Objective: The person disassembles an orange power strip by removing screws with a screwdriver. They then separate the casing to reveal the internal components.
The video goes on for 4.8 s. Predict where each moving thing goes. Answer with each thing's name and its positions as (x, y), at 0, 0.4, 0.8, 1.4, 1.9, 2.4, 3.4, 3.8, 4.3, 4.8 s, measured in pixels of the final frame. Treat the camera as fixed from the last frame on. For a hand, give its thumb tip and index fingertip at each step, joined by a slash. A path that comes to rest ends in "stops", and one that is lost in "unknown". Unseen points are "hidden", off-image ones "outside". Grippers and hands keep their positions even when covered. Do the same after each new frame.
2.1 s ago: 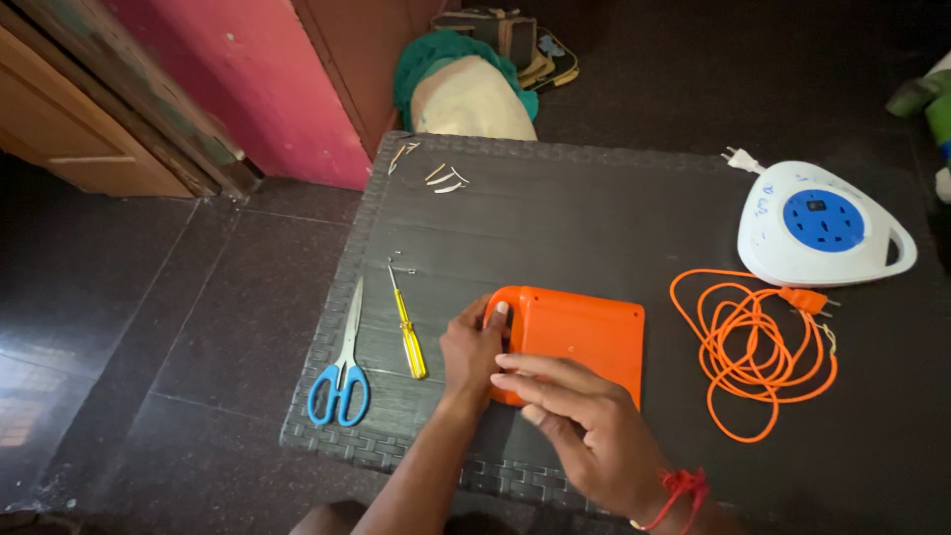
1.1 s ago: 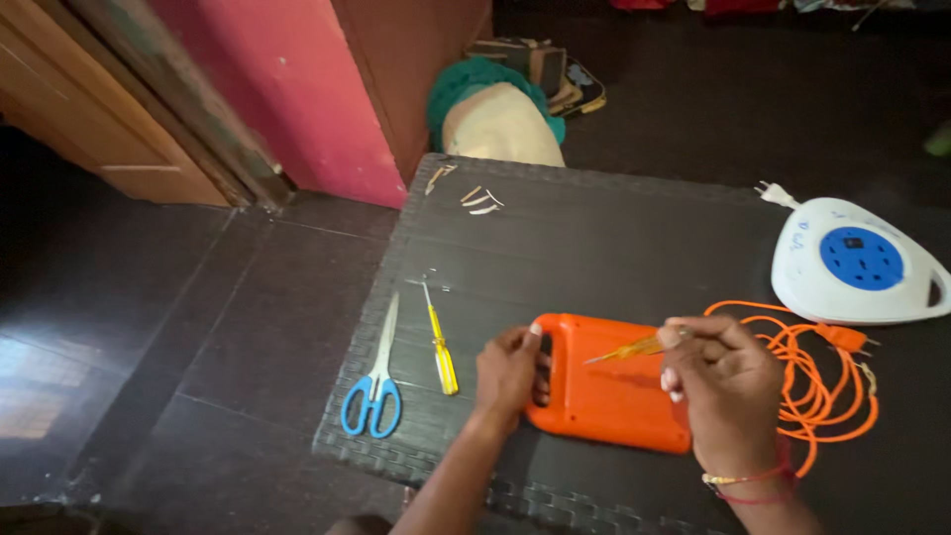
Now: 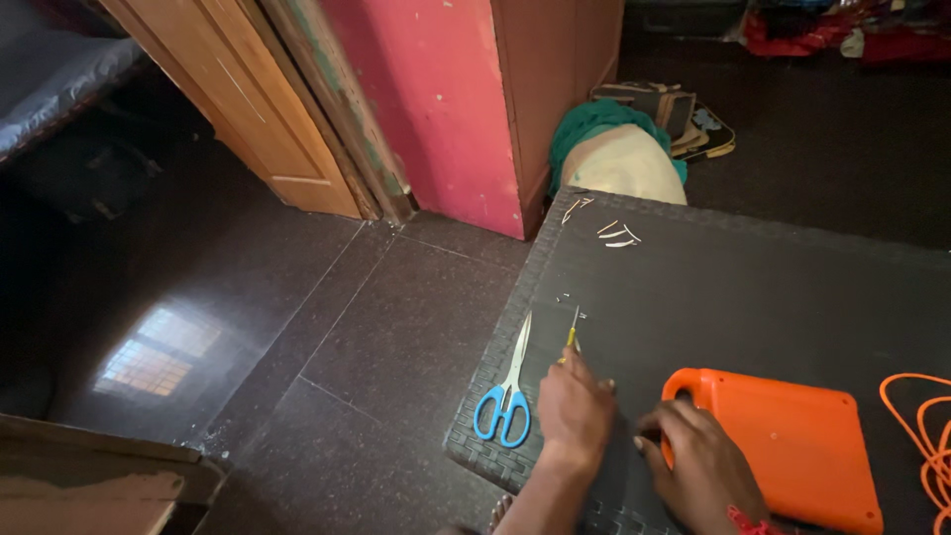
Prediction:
amber tester screwdriver: (571, 342) (562, 339) (574, 356) (561, 372) stops
yellow screwdriver: (574, 359) (574, 359) (566, 350) (545, 379) stops
orange plastic casing cover: (773, 443) (792, 441) (810, 448) (817, 383) (836, 375) (891, 358) (930, 410) (899, 391) (768, 315) (756, 300)
gray plastic casing frame: hidden hidden hidden hidden (789, 378) (779, 395) (799, 421) (787, 468) (786, 466) (784, 488)
black plastic ring: hidden hidden hidden hidden hidden (778, 380) (748, 397) (750, 455) (751, 450) (755, 461)
round orange socket disc: hidden hidden hidden hidden hidden (768, 388) (747, 410) (750, 469) (749, 463) (749, 474)
left hand: (611, 383)/(580, 365) (585, 377)/(558, 362) (577, 367)/(551, 362) (715, 380)/(724, 394) (719, 372)/(729, 384) (657, 361)/(647, 383) (695, 434)/(721, 379) (690, 450)/(736, 435) (694, 445)/(736, 430) (712, 456)/(739, 433)
right hand: (636, 444)/(646, 426) (670, 451)/(682, 449) (691, 477)/(704, 443) (749, 415)/(754, 404) (771, 408)/(783, 409) (864, 399)/(897, 372) outside outside (816, 386)/(847, 352) (749, 434)/(771, 382)

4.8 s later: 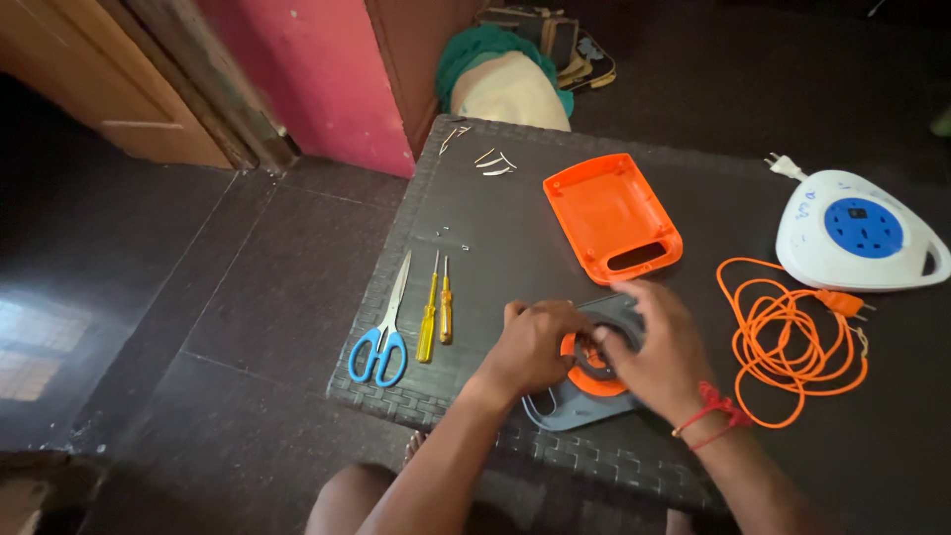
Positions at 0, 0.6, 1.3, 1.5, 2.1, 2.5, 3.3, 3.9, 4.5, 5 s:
black plastic ring: (600, 354) (614, 374) (629, 310) (632, 298) (684, 284) (651, 302) (670, 284) (668, 290) (647, 300) (647, 298)
round orange socket disc: (596, 366) (598, 377) (604, 310) (603, 301) (589, 318) (582, 346) (553, 326) (558, 321) (549, 309) (560, 321)
left hand: (576, 359)/(597, 335) (591, 359)/(595, 324) (600, 279)/(606, 266) (592, 272)/(617, 270) (560, 278)/(612, 288) (572, 310)/(616, 332) (546, 294)/(572, 310) (558, 285)/(572, 314) (533, 261)/(562, 296) (531, 265)/(576, 297)
right hand: (602, 334)/(619, 285) (602, 390)/(624, 335) (609, 318)/(652, 286) (612, 310)/(648, 276) (680, 275)/(682, 278) (662, 280)/(639, 279) (696, 266)/(668, 262) (679, 275)/(666, 286) (625, 321)/(637, 292) (647, 307)/(658, 279)

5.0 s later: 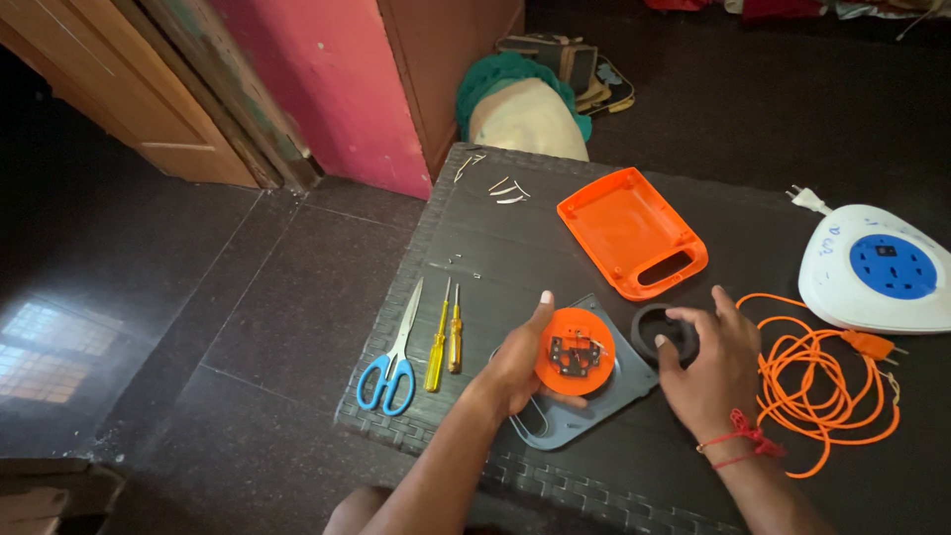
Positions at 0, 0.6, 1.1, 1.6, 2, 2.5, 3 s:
round orange socket disc: (574, 352) (656, 383) (685, 434) (697, 431) stops
left hand: (545, 295)/(591, 328) (627, 362)/(670, 368) (694, 450)/(686, 389) (682, 434)/(687, 380) (673, 408)/(677, 365) (663, 389)/(660, 360) (647, 376)/(650, 357)
right hand: (664, 341)/(675, 312) (770, 361)/(749, 339) (866, 396)/(884, 392) (852, 400)/(837, 401) (709, 413)/(690, 386) (676, 411)/(664, 400) (675, 370)/(657, 394)

